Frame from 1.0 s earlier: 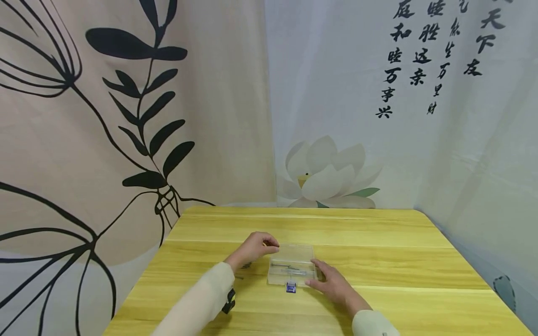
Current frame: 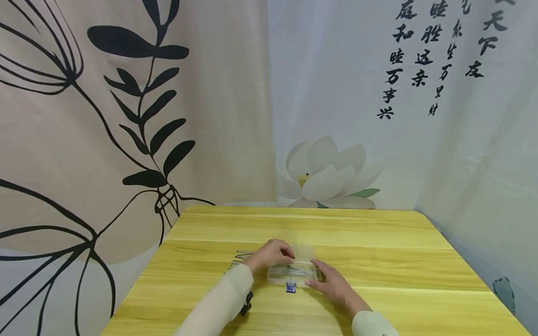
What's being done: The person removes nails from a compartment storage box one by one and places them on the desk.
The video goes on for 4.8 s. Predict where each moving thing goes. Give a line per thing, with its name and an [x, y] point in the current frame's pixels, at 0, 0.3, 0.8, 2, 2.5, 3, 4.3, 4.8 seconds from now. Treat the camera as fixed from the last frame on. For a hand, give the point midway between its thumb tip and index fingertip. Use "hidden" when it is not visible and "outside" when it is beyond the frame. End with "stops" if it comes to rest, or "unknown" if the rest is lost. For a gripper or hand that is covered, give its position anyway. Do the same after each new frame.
left hand: [289, 260] [289, 263] [290, 265] [290, 268] [289, 269] [289, 269] [279, 252] [270, 247]

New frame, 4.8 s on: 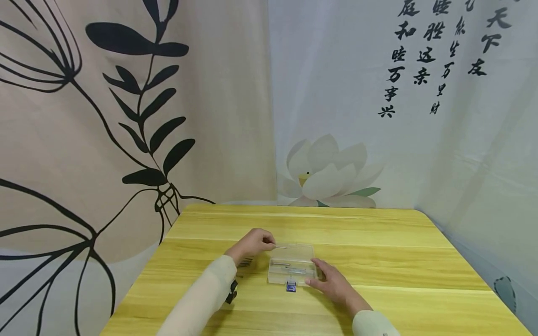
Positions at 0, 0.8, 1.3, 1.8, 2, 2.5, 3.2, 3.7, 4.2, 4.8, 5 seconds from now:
silver metal nail: [281, 246] [262, 243] [251, 244] [246, 247] stops
left hand: [270, 246] [252, 243] [243, 244] [238, 246] [237, 245] [239, 245] [239, 246] [242, 239] [262, 238] [276, 247] [281, 253]

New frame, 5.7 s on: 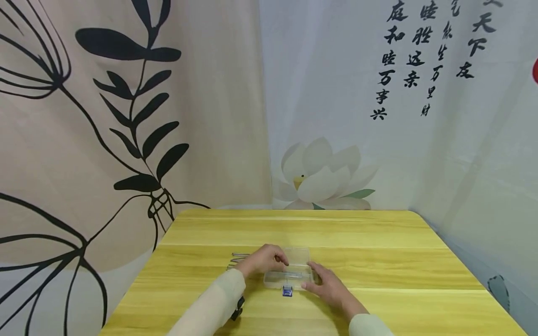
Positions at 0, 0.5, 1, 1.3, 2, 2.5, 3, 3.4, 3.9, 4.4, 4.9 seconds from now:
silver metal nail: hidden hidden hidden hidden [293, 271] [293, 270] [288, 254] [281, 248] [266, 245] [247, 252] [238, 259]
left hand: [282, 267] [281, 269] [281, 271] [282, 271] [282, 271] [281, 268] [276, 255] [269, 248] [254, 246] [235, 251] [226, 261]

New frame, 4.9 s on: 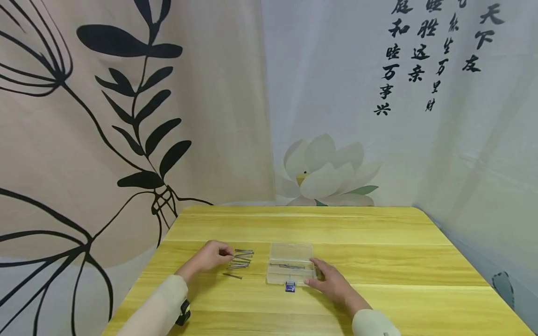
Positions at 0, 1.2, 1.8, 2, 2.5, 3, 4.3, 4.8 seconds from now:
silver metal nail: [240, 256] [231, 279] stops
left hand: [229, 258] [220, 277] [221, 272] [223, 268] [242, 257] [266, 253] [291, 264] [293, 268]

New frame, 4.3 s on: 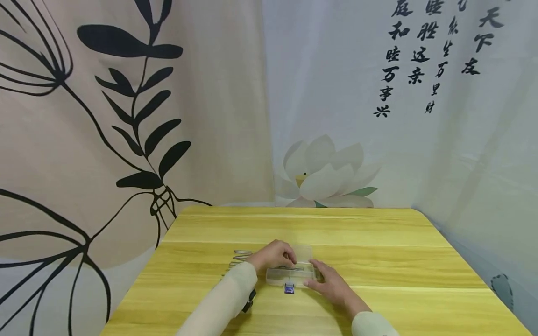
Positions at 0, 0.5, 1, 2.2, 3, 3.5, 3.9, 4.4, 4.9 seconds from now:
silver metal nail: hidden hidden hidden hidden hidden hidden [305, 269] [301, 261] [286, 250]
left hand: [290, 265] [292, 269] [292, 270] [294, 269] [297, 270] [297, 269] [298, 270] [293, 261] [278, 251]

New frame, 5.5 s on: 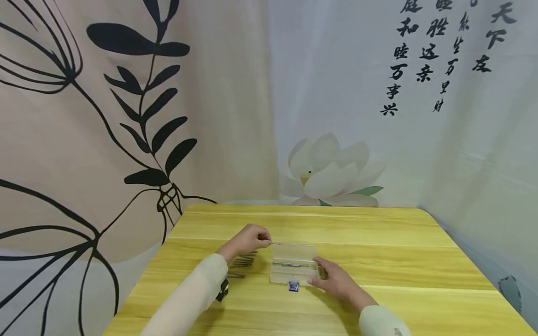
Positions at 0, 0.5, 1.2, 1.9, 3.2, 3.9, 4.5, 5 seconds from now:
silver metal nail: [276, 243] [257, 243] [242, 251] [236, 268] [234, 281] [236, 282] [236, 282] hidden
left hand: [266, 243] [249, 243] [233, 253] [229, 270] [230, 273] [251, 254] [275, 249] [283, 255]

